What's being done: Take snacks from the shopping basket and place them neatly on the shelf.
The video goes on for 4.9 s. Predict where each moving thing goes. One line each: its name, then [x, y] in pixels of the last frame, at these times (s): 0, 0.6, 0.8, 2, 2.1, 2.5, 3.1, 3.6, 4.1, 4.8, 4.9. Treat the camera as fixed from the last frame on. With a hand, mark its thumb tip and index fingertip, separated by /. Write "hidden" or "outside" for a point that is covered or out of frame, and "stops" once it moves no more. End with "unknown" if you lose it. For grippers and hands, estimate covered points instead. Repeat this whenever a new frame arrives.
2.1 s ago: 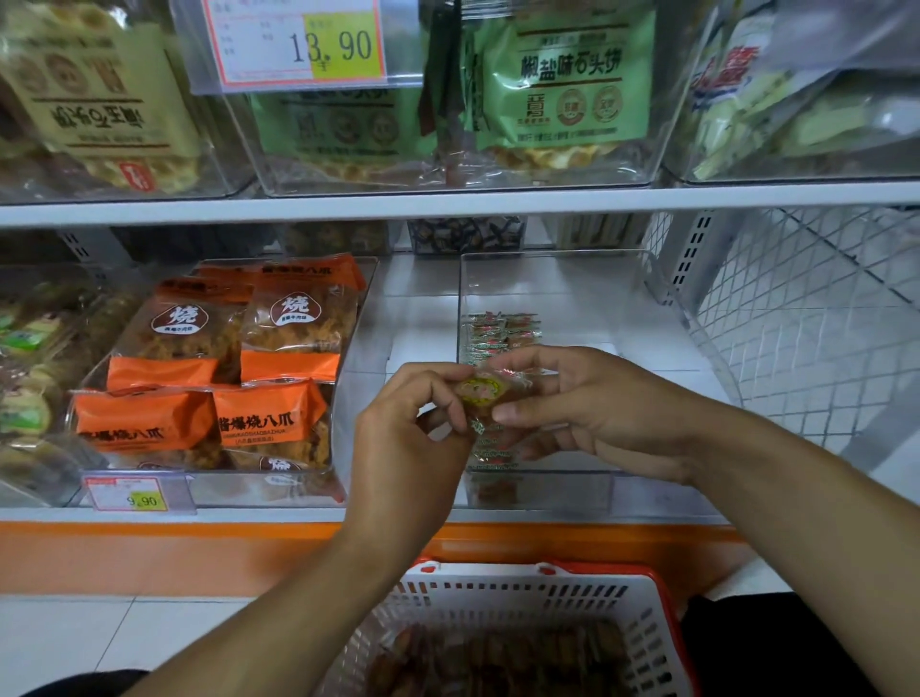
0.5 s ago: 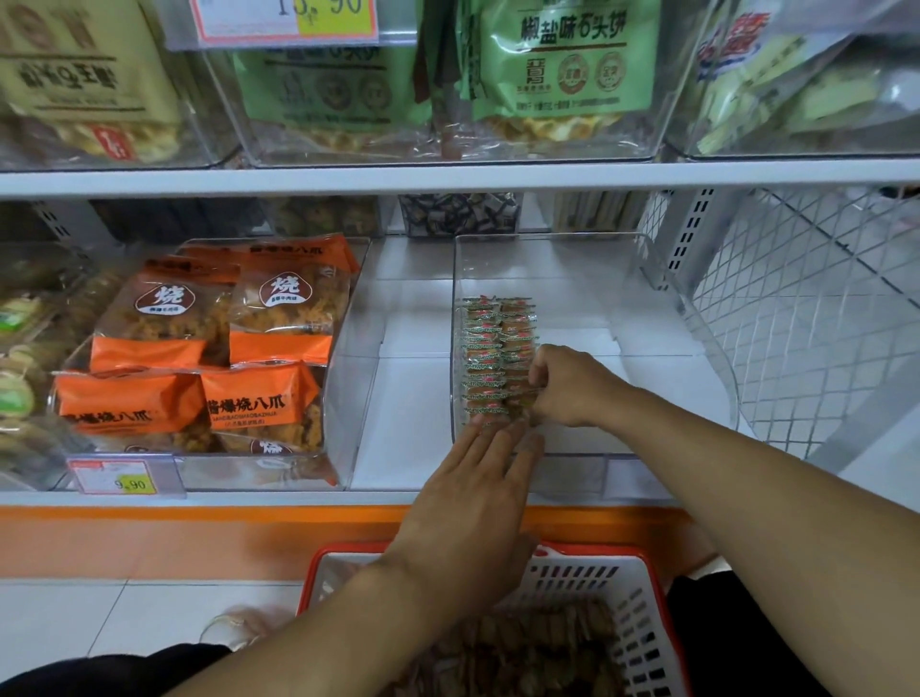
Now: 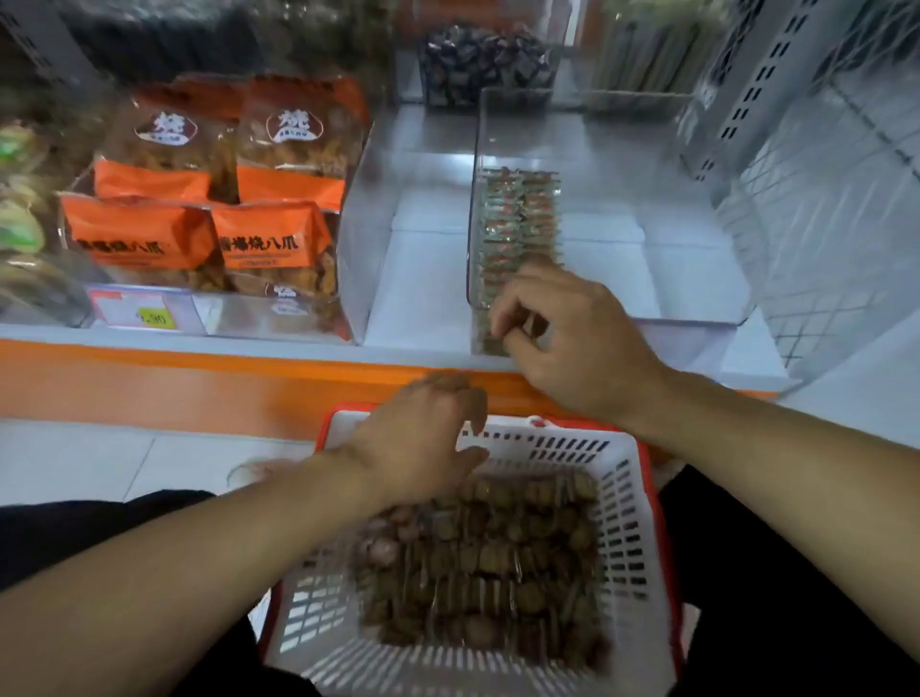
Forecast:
bunch of small wrapped snacks: hidden hidden hidden [461, 502] [462, 492] [466, 435] [479, 311] [481, 281] [471, 292] [442, 269] [436, 266]
small wrapped snacks: hidden hidden hidden hidden hidden hidden hidden [511, 261] [540, 209] [535, 240] [532, 225]
left hand: [485, 450]/[480, 422] [461, 592]/[457, 570] [479, 609]/[461, 565] [445, 468]/[460, 484] [450, 457]/[472, 473] [453, 359]/[496, 398] [414, 199]/[501, 274] [462, 231]/[493, 258] [517, 252]/[517, 262] [480, 239]/[479, 228] [484, 242]/[472, 228]
right hand: [513, 326]/[497, 329] [504, 593]/[460, 543] [510, 591]/[474, 545] [469, 515]/[466, 496] [469, 503]/[468, 483] [471, 444]/[466, 404] [487, 297]/[477, 270] [515, 237]/[495, 230] [543, 201]/[533, 192] [540, 243]/[528, 195] [541, 228]/[529, 195]

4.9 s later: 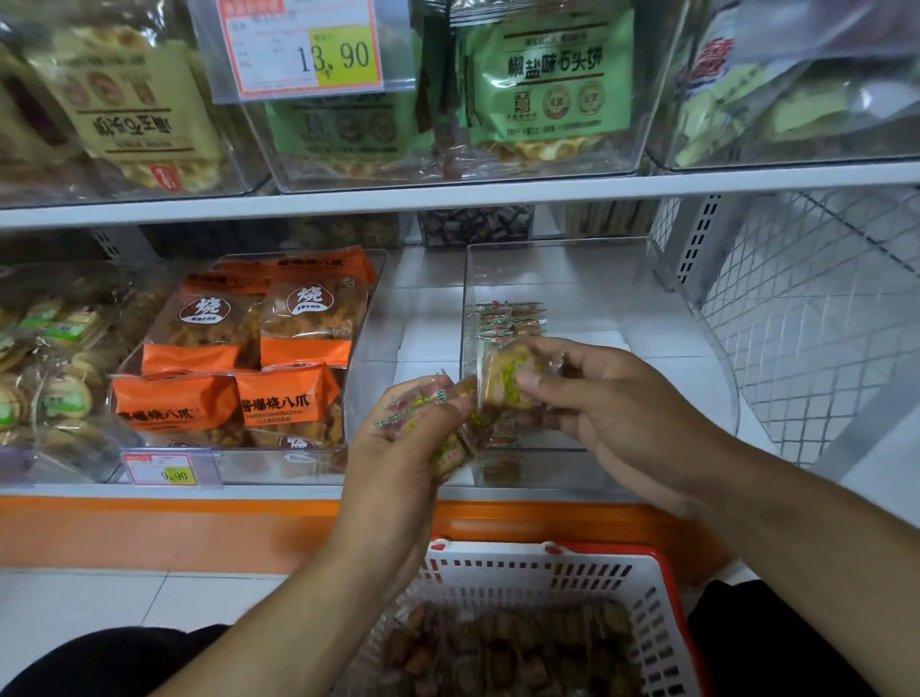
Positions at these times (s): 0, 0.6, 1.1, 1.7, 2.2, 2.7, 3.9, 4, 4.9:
bunch of small wrapped snacks: [428, 424] [413, 416] [434, 405] [464, 416] [464, 420] [463, 422] [439, 412] [436, 407] [441, 416]
small wrapped snacks: [512, 378] [497, 389] [510, 383] [576, 392] [546, 413] [542, 435] hidden hidden hidden
small wrapped snack: hidden hidden hidden hidden hidden hidden [457, 404] [469, 387] [567, 398]
left hand: [467, 405]/[459, 384] [452, 402]/[434, 377] [491, 410]/[450, 367] [509, 424]/[477, 385] [512, 427]/[479, 391] [507, 428]/[475, 394] [415, 376]/[470, 384] [429, 403]/[465, 378] [450, 420]/[447, 391]
right hand: [519, 381]/[506, 353] [508, 390]/[481, 378] [522, 384]/[481, 389] [575, 411]/[566, 391] [546, 445]/[546, 406] [548, 445]/[553, 432] [466, 432]/[465, 395] [476, 412]/[475, 383] [577, 419]/[564, 389]

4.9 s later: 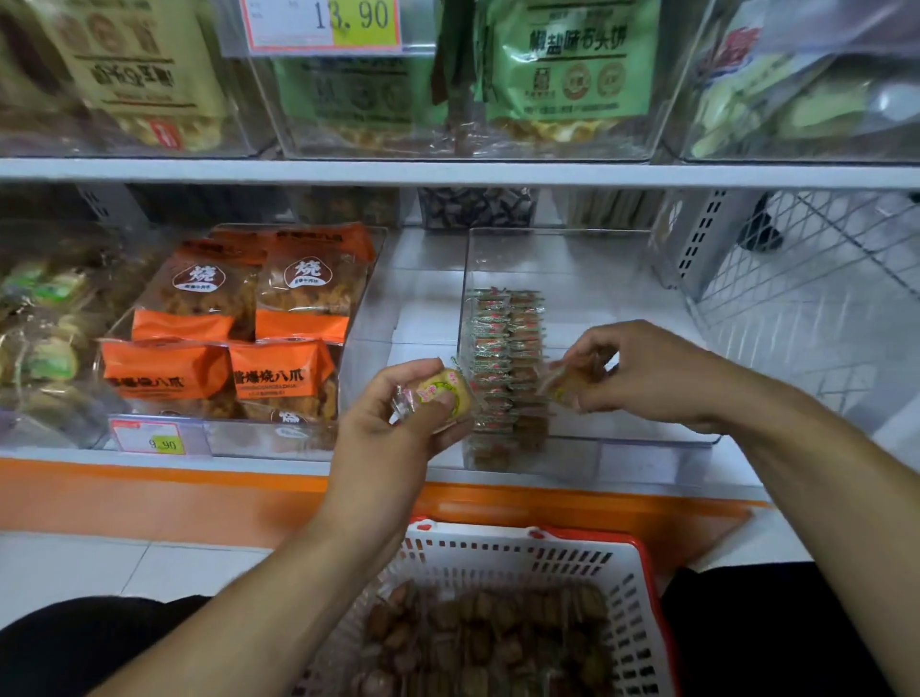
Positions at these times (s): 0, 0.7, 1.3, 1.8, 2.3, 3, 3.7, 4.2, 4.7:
bunch of small wrapped snacks: [437, 397] [453, 408] [447, 409] [435, 401] [433, 412] [455, 419] [451, 422] [455, 426] [460, 428]
small wrapped snack: [565, 385] [547, 424] [529, 453] [529, 453] [529, 453] hidden hidden hidden hidden
small wrapped snack: hidden hidden hidden hidden [536, 333] [534, 379] [534, 390] stops
left hand: [446, 401]/[445, 372] [460, 411]/[464, 387] [457, 410]/[460, 387] [453, 403]/[443, 368] [465, 403]/[445, 370] [477, 428]/[466, 391] [471, 420]/[449, 381] [470, 419]/[443, 374] [475, 422]/[470, 383]
right hand: [571, 407]/[561, 377] [567, 434]/[536, 394] [556, 408]/[558, 423] [523, 384]/[545, 397] [532, 360]/[533, 332] [521, 380]/[527, 357] [525, 364]/[531, 368] [545, 394]/[547, 366] [513, 372]/[541, 385]

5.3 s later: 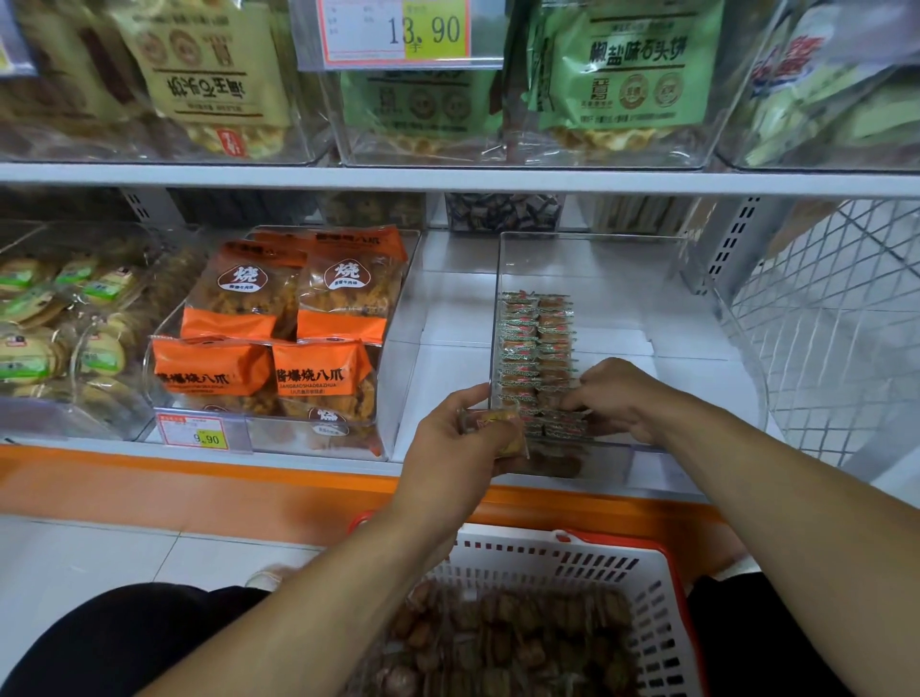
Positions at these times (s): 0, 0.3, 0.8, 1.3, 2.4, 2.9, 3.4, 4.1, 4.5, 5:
bunch of small wrapped snacks: [496, 430] [496, 433] [514, 406] [591, 319] [583, 313] stops
bunch of small wrapped snacks: hidden hidden hidden hidden hidden hidden hidden hidden [498, 638] [514, 483]
left hand: [516, 420]/[509, 385] [500, 416]/[505, 383] [504, 396]/[493, 365] [632, 434]/[591, 367] [620, 449]/[596, 387] [463, 644]/[463, 624] outside/[447, 663] [486, 694]/[490, 689] [481, 655]/[484, 665] [503, 471]/[543, 494]
right hand: [553, 410]/[567, 404] [542, 389]/[563, 402] [516, 408]/[512, 383] [599, 323]/[599, 313] [614, 301]/[605, 275] [525, 608]/[515, 597] [581, 627]/[572, 598] [550, 653]/[544, 643] [516, 643]/[510, 633] [514, 523]/[485, 462]

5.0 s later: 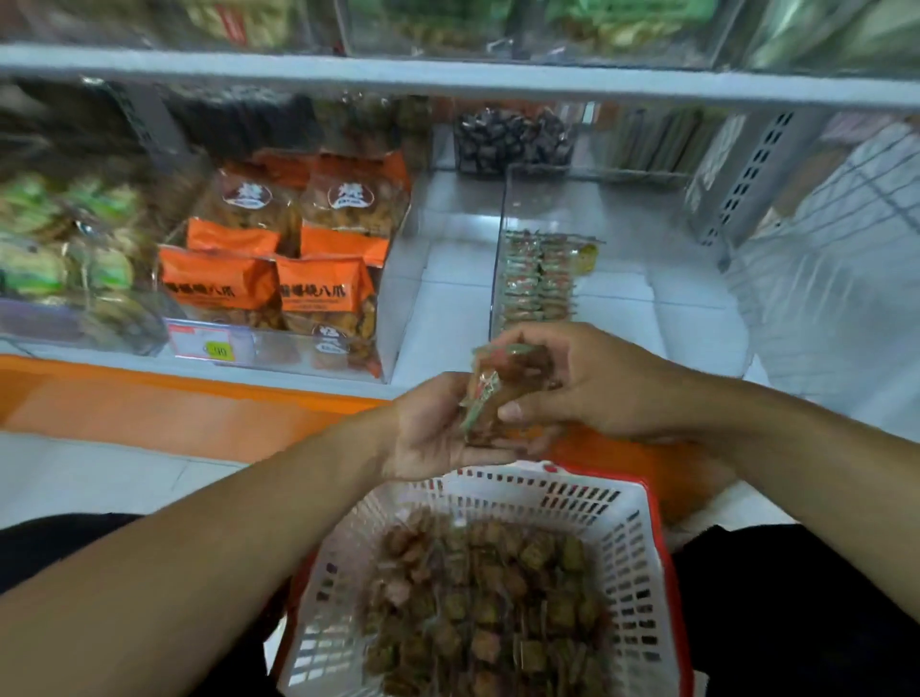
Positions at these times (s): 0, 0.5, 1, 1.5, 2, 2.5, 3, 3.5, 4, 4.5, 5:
bunch of small wrapped snacks: [503, 391] [502, 320] [492, 315] [478, 334] [471, 319] [471, 332] [484, 316] [535, 277] [596, 272] [592, 261] [592, 259]
left hand: [494, 385]/[530, 406] [487, 293]/[512, 299] [484, 319]/[492, 299] [469, 314]/[464, 290] [461, 311]/[444, 268] [437, 272]/[463, 289] [452, 275]/[468, 265] [508, 252]/[522, 232] [587, 380]/[589, 304] [582, 383]/[586, 328] [570, 385]/[587, 321]
right hand: [500, 420]/[476, 366] [523, 288]/[504, 283] [532, 317]/[510, 300] [539, 351]/[496, 299] [524, 335]/[508, 315] [506, 359]/[503, 319] [503, 325]/[477, 325] [532, 304]/[528, 256] [582, 288]/[597, 278] [604, 269]/[600, 241] [595, 267]/[612, 226]

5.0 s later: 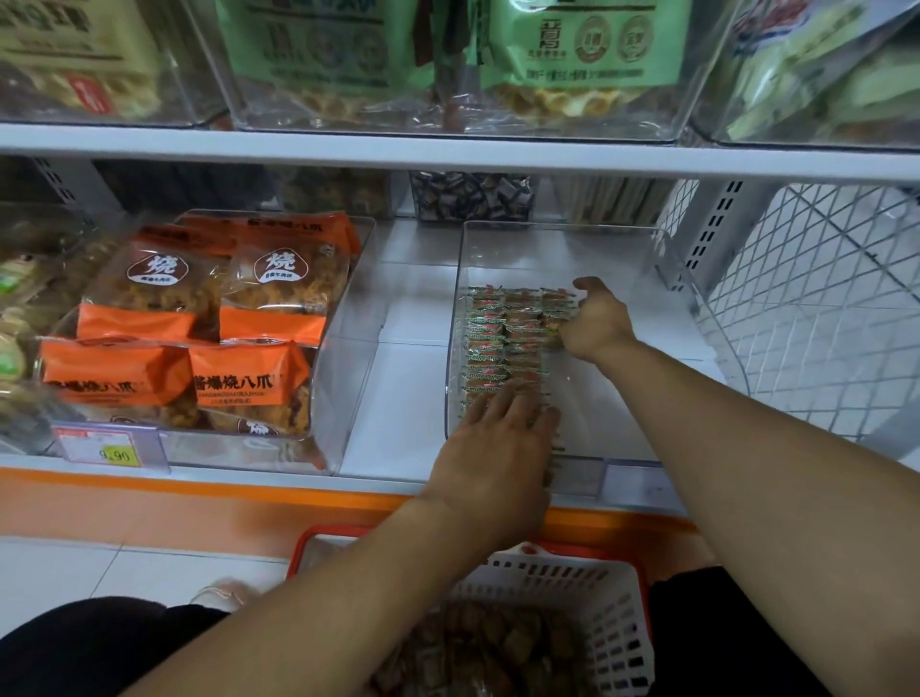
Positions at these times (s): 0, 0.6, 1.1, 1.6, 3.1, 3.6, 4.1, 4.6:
bunch of small wrapped snacks: hidden hidden hidden outside [471, 532] [462, 433] [419, 405] [406, 418]
bunch of small wrapped snacks: hidden hidden hidden hidden [562, 391] [529, 347] [514, 395] [505, 425]
left hand: [544, 475]/[559, 398] [440, 686]/[437, 657] outside outside [476, 528]/[504, 511] [501, 419]/[518, 415] [460, 386]/[484, 384] [443, 392]/[465, 403]
right hand: [565, 326]/[580, 282] [456, 615]/[443, 620] outside outside [505, 392]/[513, 361] [484, 334]/[505, 319] [499, 379]/[470, 386] [506, 461]/[473, 388]

